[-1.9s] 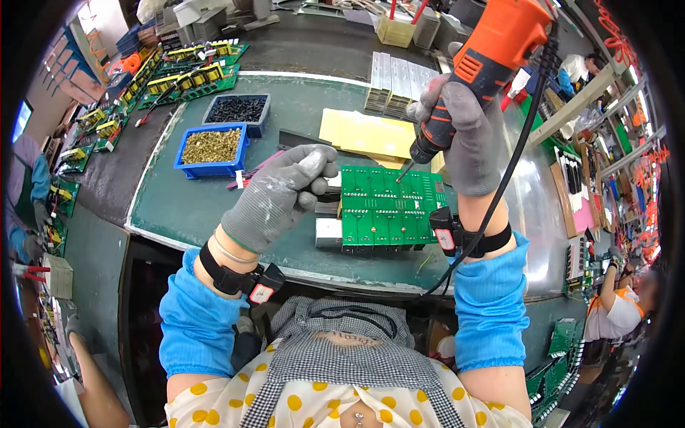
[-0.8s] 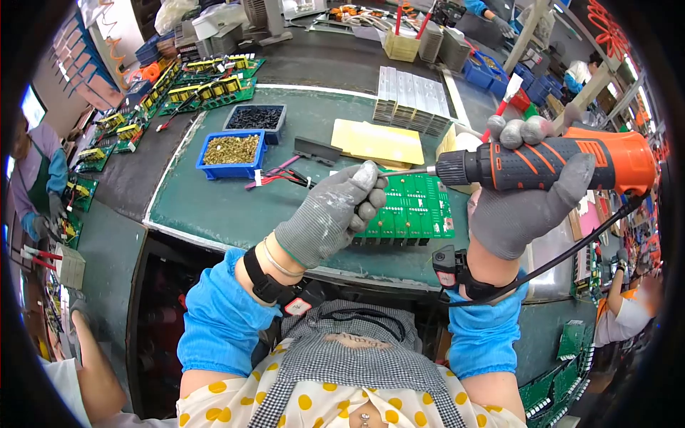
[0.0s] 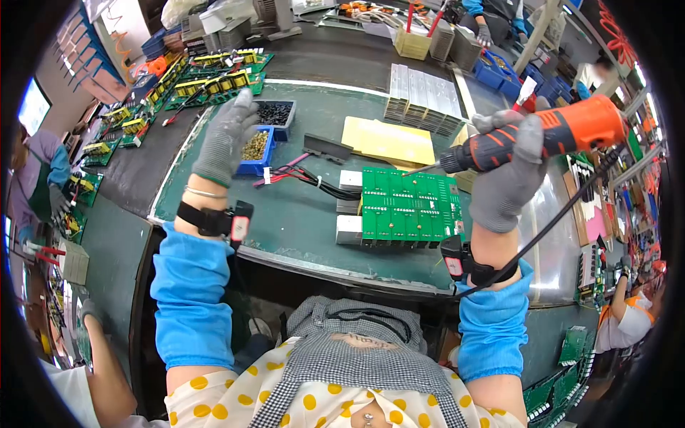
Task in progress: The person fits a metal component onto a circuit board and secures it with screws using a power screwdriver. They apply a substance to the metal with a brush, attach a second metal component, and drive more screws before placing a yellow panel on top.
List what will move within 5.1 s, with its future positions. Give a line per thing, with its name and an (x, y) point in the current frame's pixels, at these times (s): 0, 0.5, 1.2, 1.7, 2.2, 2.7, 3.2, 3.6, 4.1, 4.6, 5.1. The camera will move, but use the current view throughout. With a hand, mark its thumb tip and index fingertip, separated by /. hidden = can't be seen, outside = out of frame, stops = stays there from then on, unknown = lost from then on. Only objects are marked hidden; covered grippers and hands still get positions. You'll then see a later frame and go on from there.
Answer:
orange power screwdriver: (530, 137) (499, 118) (424, 65) (523, 104) (542, 268) (546, 270) (552, 273) stops
red-handled brush: (519, 103) (519, 103) (519, 103) (519, 103) (519, 103) (519, 103) (519, 103) (519, 103) (519, 103) (579, 108) (649, 179)
left hand: (246, 92)/(252, 101) (372, 246)/(355, 158) (371, 239)/(350, 161) (372, 241)/(349, 159) (334, 250)/(339, 174) (327, 232)/(339, 163) (339, 227)/(338, 162) (327, 186)/(337, 197) (343, 252)/(329, 160) (346, 260)/(335, 187) (366, 249)/(362, 203)
right hand: (526, 117)/(535, 100) (485, 112)/(502, 90) (407, 77)/(417, 70) (441, 76)/(447, 75) (550, 249)/(549, 238) (510, 226)/(504, 200) (464, 207)/(456, 190) (447, 216)/(450, 217) (500, 160)/(508, 132) (540, 129)/(551, 104) (528, 166)/(523, 160)

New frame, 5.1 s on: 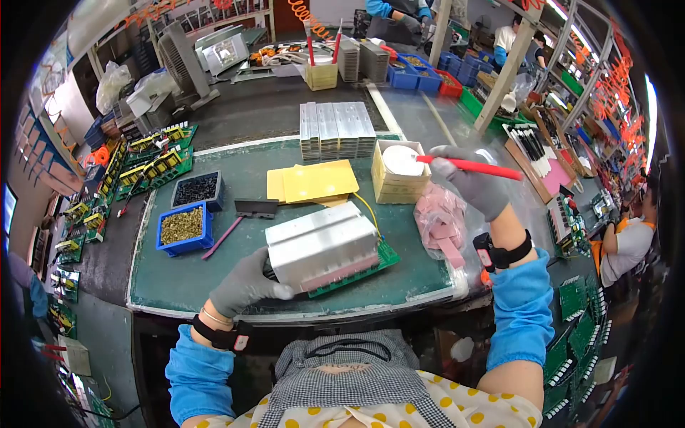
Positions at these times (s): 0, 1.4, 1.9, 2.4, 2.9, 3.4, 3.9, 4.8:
green circuit board with metal heat sinks: (327, 249) (303, 221) stops
red-handled brush: (462, 166) (363, 181) (249, 171) (245, 163) (245, 156) (240, 155) (289, 138) (252, 160)
left hand: (296, 294)/(291, 251) (260, 245)/(280, 251) (262, 244)/(279, 253) (262, 245)/(279, 253) (262, 244)/(278, 254) stops
right hand: (436, 163)/(433, 157) (371, 170)/(375, 153) (264, 181)/(278, 177) (257, 179)/(274, 173) (263, 172)/(280, 168) (258, 180)/(275, 168) (299, 166)/(315, 160) (259, 179)/(276, 170)

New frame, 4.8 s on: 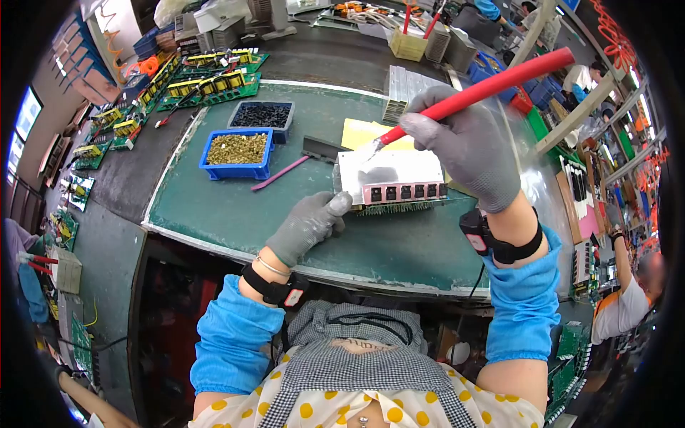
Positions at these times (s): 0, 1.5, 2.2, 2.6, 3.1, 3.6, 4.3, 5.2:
green circuit board with metal heat sinks: (391, 181) (400, 217) (396, 222) (400, 233) (400, 246) stops
red-handled brush: (467, 98) (561, 147) (514, 175) (552, 180) (468, 159) (477, 150) (502, 155) (490, 154)
left hand: (347, 192)/(346, 211) (351, 254)/(348, 195) (343, 261)/(350, 187) (336, 248)/(342, 183) (328, 238)/(345, 202) stops
right hand: (406, 120)/(414, 118) (536, 141)/(535, 140) (503, 165)/(505, 160) (535, 171)/(538, 160) (447, 161)/(442, 166) (440, 167)/(443, 174) (483, 151)/(477, 163) (463, 180)/(469, 189)

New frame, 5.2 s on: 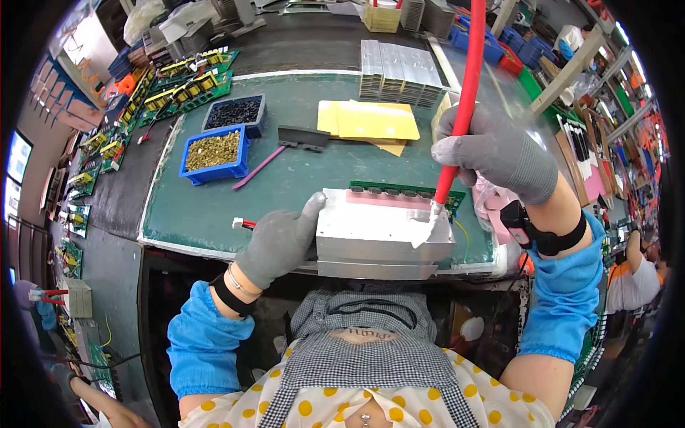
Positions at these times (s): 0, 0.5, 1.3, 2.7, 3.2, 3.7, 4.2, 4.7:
green circuit board with metal heat sinks: (385, 231) (383, 232) (383, 231) (374, 204) stops
red-handled brush: (463, 116) (487, 121) (512, 138) (540, 89) (496, 78) stops
pink insulating strip: hidden hidden hidden hidden hidden (522, 228) (461, 297) (375, 267)
left hand: (309, 234)/(316, 191) (309, 236)/(316, 191) (312, 239)/(315, 190) (328, 257)/(320, 181) (328, 256)/(324, 178) (318, 260)/(283, 179) (461, 329)/(464, 272) (336, 278)/(326, 273)
right hand: (437, 150)/(448, 159) (464, 147)/(469, 152) (489, 155)/(489, 160) (538, 89)/(530, 83) (534, 173)/(539, 149) (524, 226)/(538, 204) (479, 312)/(476, 267) (418, 265)/(426, 238)

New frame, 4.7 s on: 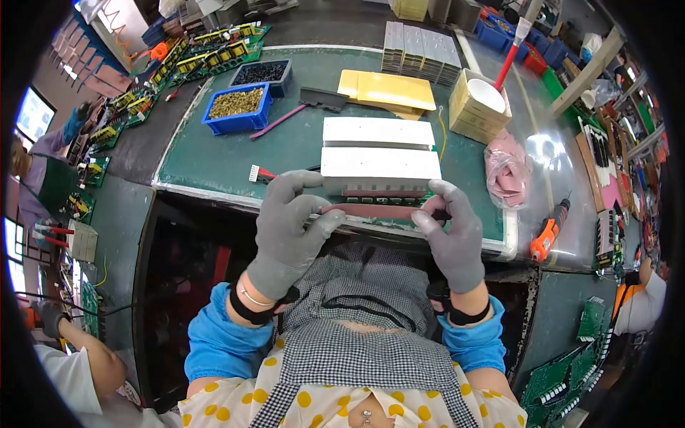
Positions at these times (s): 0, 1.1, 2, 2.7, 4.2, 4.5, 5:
pink insulating strip: (377, 212) (383, 183) (379, 181) (390, 182) hidden hidden hidden
pink insulating strip: hidden hidden hidden hidden (401, 163) (391, 158) (379, 108)
left hand: (334, 215)/(324, 207) (343, 182)/(317, 183) (347, 182)/(313, 181) (341, 183)/(312, 181) (360, 159)/(363, 164) (339, 153)/(343, 150) (336, 108)/(345, 103)
right hand: (421, 214)/(431, 186) (423, 179)/(454, 156) (414, 175)/(460, 148) (482, 184)/(510, 162) (449, 176)/(429, 132) (448, 170)/(429, 138) (420, 108)/(411, 104)

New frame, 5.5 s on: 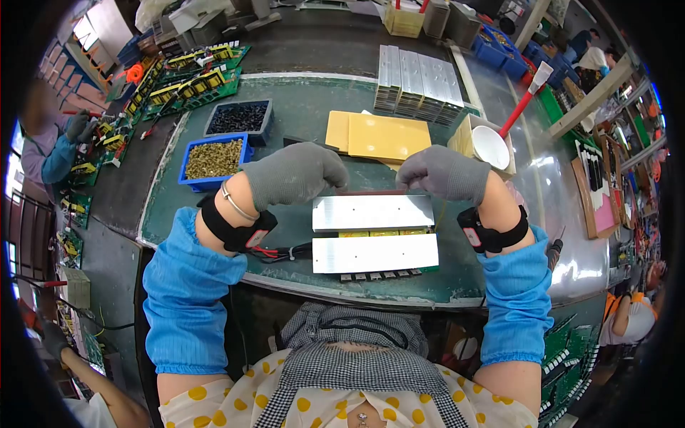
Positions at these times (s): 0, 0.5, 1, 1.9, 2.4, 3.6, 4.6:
yellow panel: (387, 137) (387, 137) (387, 137) (387, 137) (387, 137) (387, 137) (388, 115)
left hand: (325, 187)/(334, 186) (325, 190)/(336, 191) (333, 205)/(333, 174) (335, 228)/(336, 200) (334, 224)/(333, 189) (308, 193)/(307, 156) (340, 129)/(372, 87)
right hand: (412, 186)/(403, 186) (416, 191)/(407, 191) (424, 216)/(412, 157) (420, 229)/(409, 176) (418, 229)/(409, 174) (436, 208)/(434, 153) (442, 150)/(453, 108)

